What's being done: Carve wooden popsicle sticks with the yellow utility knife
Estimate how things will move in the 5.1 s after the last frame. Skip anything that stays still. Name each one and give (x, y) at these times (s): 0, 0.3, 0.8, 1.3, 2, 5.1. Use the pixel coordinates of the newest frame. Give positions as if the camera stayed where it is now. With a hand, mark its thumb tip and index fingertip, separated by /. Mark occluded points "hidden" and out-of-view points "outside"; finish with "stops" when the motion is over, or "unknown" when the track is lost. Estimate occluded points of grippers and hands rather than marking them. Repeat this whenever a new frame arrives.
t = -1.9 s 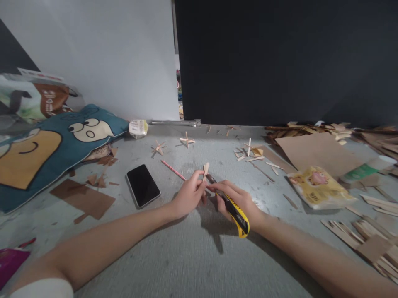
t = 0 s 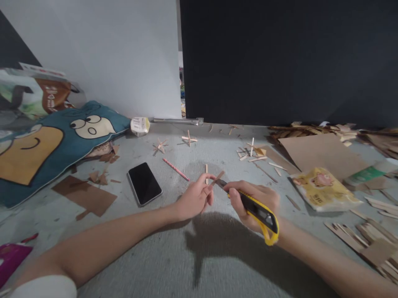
yellow utility knife: (254, 210) (235, 223) (268, 185) (258, 170) (258, 170) hidden
wooden popsicle stick: (216, 180) (214, 187) (214, 188) (217, 200) (216, 196) (220, 194)
left hand: (214, 185)/(217, 183) (216, 187)/(219, 183) (217, 189)/(219, 181) (212, 183)/(215, 180) (220, 203)/(222, 185) (205, 191)/(206, 197)
right hand: (231, 188)/(226, 193) (224, 202)/(218, 207) (240, 171)/(246, 169) (237, 163)/(242, 169) (243, 158)/(245, 170) unknown

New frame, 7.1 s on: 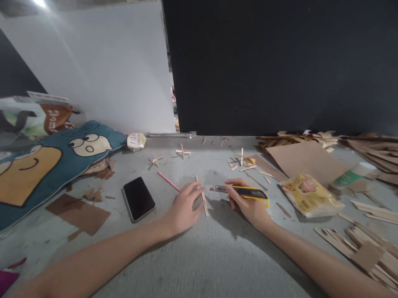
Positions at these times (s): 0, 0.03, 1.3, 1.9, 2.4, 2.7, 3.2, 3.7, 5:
yellow utility knife: (244, 193) (244, 193) (233, 188) (233, 190) (235, 190) (235, 190) (234, 190) (229, 189) (217, 180)
left hand: (203, 202)/(209, 194) (203, 202)/(207, 191) (210, 215)/(204, 184) (211, 216)/(204, 182) (210, 215)/(202, 179) (210, 215)/(201, 179) (210, 215)/(202, 180) (210, 215)/(204, 179) (212, 214)/(207, 185)
right hand: (225, 185)/(224, 188) (225, 185)/(224, 188) (219, 190)/(221, 194) (219, 190)/(220, 194) (219, 189)/(221, 194) (218, 189)/(220, 194) (218, 191)/(221, 195) (209, 194)/(215, 199) (209, 166)/(211, 174)

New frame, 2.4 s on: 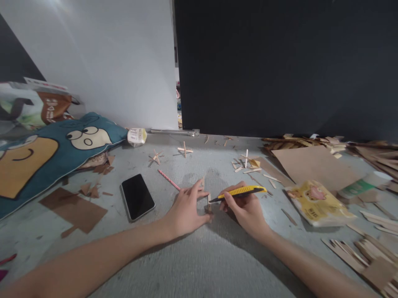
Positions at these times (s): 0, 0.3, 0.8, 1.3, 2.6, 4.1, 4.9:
yellow utility knife: (239, 193) (240, 193) (238, 193) (233, 192) (222, 182) (230, 182) (229, 185)
left hand: (210, 217)/(204, 179) (211, 217)/(203, 179) (211, 217)/(204, 180) (211, 217)/(206, 179) (213, 217)/(209, 185) (197, 202)/(203, 182) (211, 215)/(210, 187)
right hand: (223, 191)/(224, 196) (222, 191)/(223, 196) (221, 193)/(224, 197) (212, 196)/(217, 201) (215, 167)/(215, 174) (217, 166)/(230, 188) (219, 172)/(230, 189)

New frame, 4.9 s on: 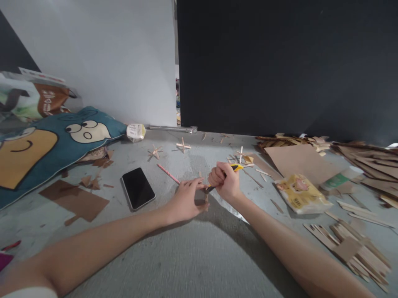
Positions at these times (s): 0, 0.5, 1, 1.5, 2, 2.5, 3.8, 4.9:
left hand: (207, 206)/(206, 180) (208, 206)/(207, 181) (207, 205)/(207, 182) (194, 190)/(199, 175) (209, 204)/(207, 184) (210, 208)/(207, 182) (210, 208)/(206, 180) (203, 209)/(202, 180)
right hand: (215, 164)/(225, 180) (214, 164)/(224, 181) (211, 165)/(223, 180) (217, 162)/(229, 179) (214, 165)/(226, 182) (218, 164)/(229, 179) (215, 167)/(226, 182) (225, 157)/(226, 180)

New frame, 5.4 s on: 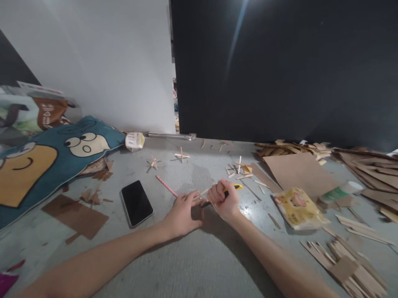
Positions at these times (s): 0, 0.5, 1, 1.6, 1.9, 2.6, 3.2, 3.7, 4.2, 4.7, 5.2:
yellow utility knife: (224, 194) (223, 196) (223, 195) (221, 196) (221, 197) (212, 192) (232, 181) (223, 185) (223, 188) (222, 188) (235, 181)
left hand: (202, 225)/(201, 194) (202, 225)/(201, 194) (201, 225)/(202, 194) (205, 226)/(202, 194) (206, 226)/(203, 194) (207, 224)/(206, 202) (206, 223)/(202, 191) (204, 219)/(201, 191) (204, 219)/(201, 191) (204, 219)/(201, 190) (207, 221)/(204, 195)
right hand: (220, 179)/(225, 199) (218, 180)/(223, 201) (217, 180)/(223, 201) (210, 183)/(220, 203) (207, 186)/(218, 203) (210, 179)/(208, 191) (232, 180)/(233, 180) (223, 185)/(220, 190) (220, 187)/(226, 195) (219, 192)/(221, 183) (230, 178)/(228, 178)

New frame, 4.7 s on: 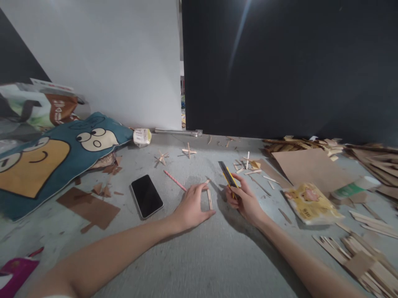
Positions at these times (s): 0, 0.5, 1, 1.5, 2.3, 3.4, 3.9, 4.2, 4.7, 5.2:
yellow utility knife: (231, 182) (246, 173) (229, 180) (228, 184) (223, 184) (228, 185) (227, 186) (227, 186) (227, 186) (226, 196)
left hand: (213, 212)/(210, 185) (215, 215)/(212, 189) (214, 214)/(209, 189) (212, 213)/(208, 184) (214, 214)/(213, 191) (193, 200)/(197, 180) (193, 200)/(198, 180) (193, 200)/(199, 181) (209, 213)/(212, 189) (213, 213)/(211, 187)
right hand: (229, 185)/(230, 177) (241, 170)/(240, 171) (223, 160)/(231, 179) (219, 167)/(229, 183) (213, 171)/(219, 188) (219, 170)/(227, 186) (217, 171)/(226, 187) (216, 173)/(223, 190) (214, 173)/(220, 191) (208, 186)/(214, 201)

